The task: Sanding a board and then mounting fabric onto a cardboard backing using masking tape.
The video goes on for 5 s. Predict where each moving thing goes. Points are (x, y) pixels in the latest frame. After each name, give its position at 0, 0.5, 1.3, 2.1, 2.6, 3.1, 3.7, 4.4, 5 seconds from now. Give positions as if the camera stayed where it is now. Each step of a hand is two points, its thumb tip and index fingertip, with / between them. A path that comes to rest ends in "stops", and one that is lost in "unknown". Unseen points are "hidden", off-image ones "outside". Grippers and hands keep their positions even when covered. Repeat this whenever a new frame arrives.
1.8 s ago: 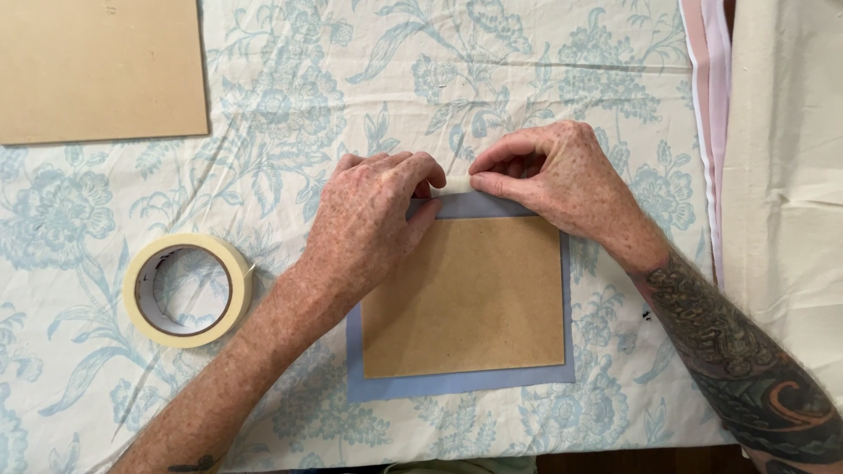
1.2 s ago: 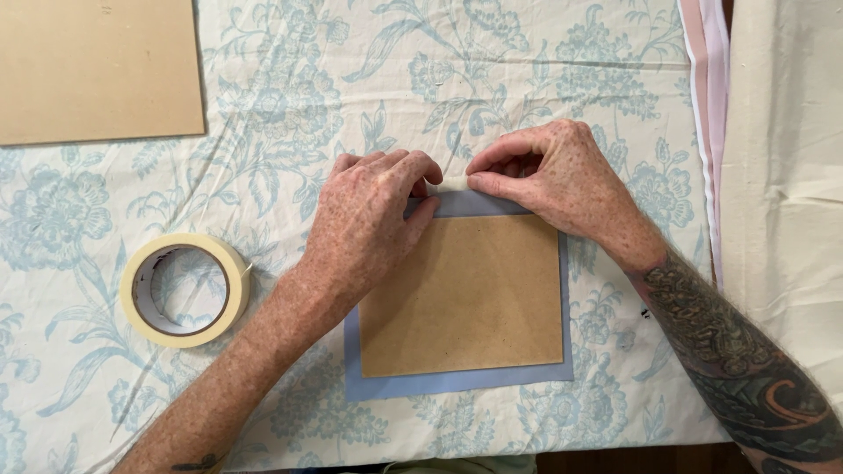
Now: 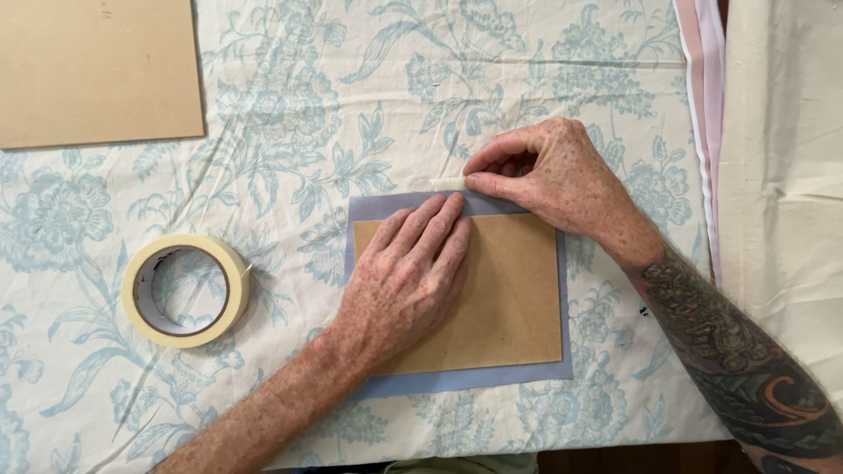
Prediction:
piece of masking tape: (449, 184) (454, 185) (450, 184) (471, 182) (477, 182) (471, 201) (459, 242) stops
left hand: (462, 244)/(465, 220) (463, 243)/(463, 222) (464, 243)/(462, 216) (462, 259)/(471, 196) (447, 208)/(458, 167) (455, 201)/(448, 203) (439, 248)/(452, 237) (437, 252)/(447, 240) (441, 256)/(444, 245)
right hand: (468, 179)/(468, 180) (474, 175)/(469, 168) (510, 192)/(497, 178) (499, 182)/(499, 183) (504, 180)/(491, 174) (473, 209)/(465, 190) (476, 242)/(467, 230) (480, 253)/(466, 237) (479, 255)/(465, 238)

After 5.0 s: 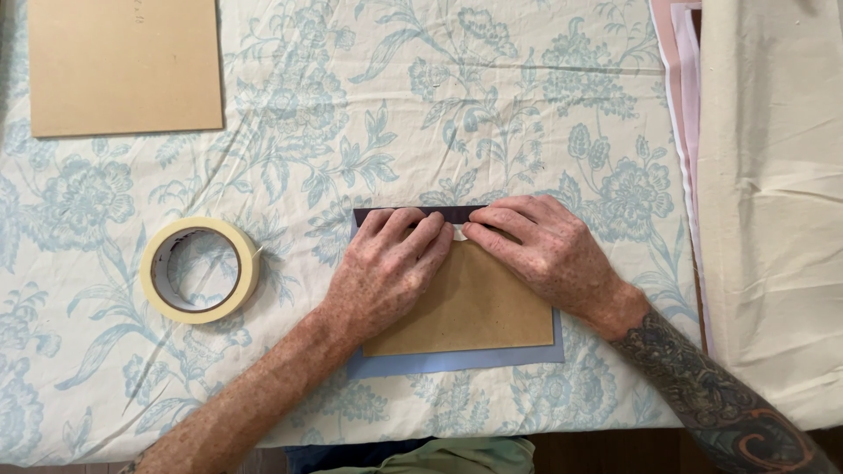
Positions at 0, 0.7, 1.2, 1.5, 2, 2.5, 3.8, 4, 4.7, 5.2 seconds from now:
left hand: (444, 244)/(446, 235) (442, 247)/(443, 239) (446, 246)/(447, 237) (444, 243)/(445, 238) (442, 246)/(442, 240) (442, 250)/(442, 241) (455, 297)/(440, 244) (466, 320)/(451, 247) (463, 310)/(449, 245) (463, 311)/(453, 245)
right hand: (480, 240)/(467, 227) (483, 243)/(472, 232) (481, 246)/(470, 231) (481, 244)/(469, 232) (480, 244)/(470, 234) (478, 244)/(468, 235) (502, 265)/(477, 249) (508, 257)/(474, 241) (514, 249)/(481, 238) (514, 248)/(490, 232)

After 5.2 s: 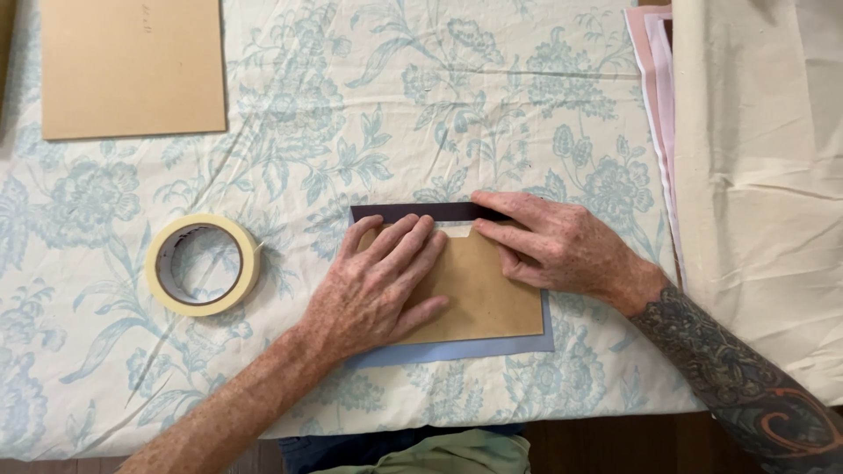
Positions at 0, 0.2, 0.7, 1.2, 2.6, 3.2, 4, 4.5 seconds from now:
left hand: (453, 301)/(443, 239) (453, 295)/(443, 237) (322, 295)/(309, 263) (352, 293)/(355, 255) (357, 266)/(356, 251) (353, 268)/(353, 250) (384, 270)/(380, 267) (434, 284)/(442, 275)
right hand: (500, 241)/(477, 226) (507, 238)/(499, 217) (530, 246)/(521, 227) (485, 313)/(484, 264) (507, 296)/(524, 253) (507, 299)/(522, 251) (526, 284)/(529, 259) (480, 235)/(474, 232)

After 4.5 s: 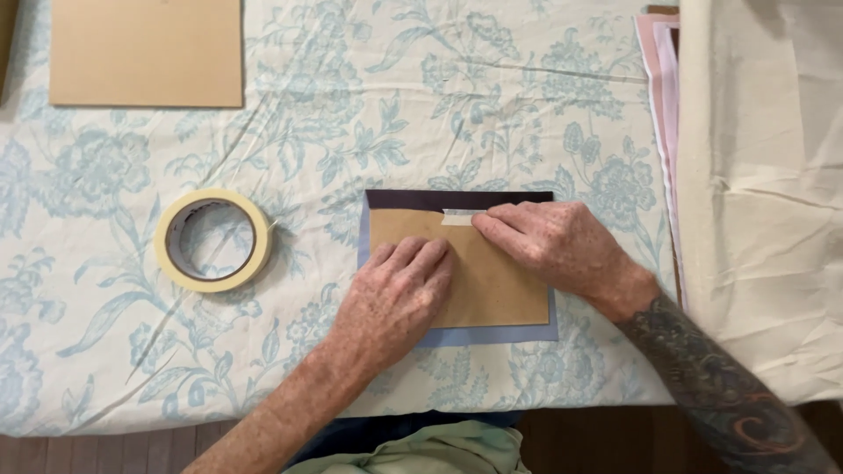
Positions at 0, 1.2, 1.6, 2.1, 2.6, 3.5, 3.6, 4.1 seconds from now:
right hand: (490, 224)/(483, 222) (483, 224)/(476, 218) (487, 225)/(483, 222) (480, 225)/(486, 221) (474, 219)/(488, 218) (472, 222)/(468, 213) (470, 219)/(468, 208) (477, 203)/(480, 197)

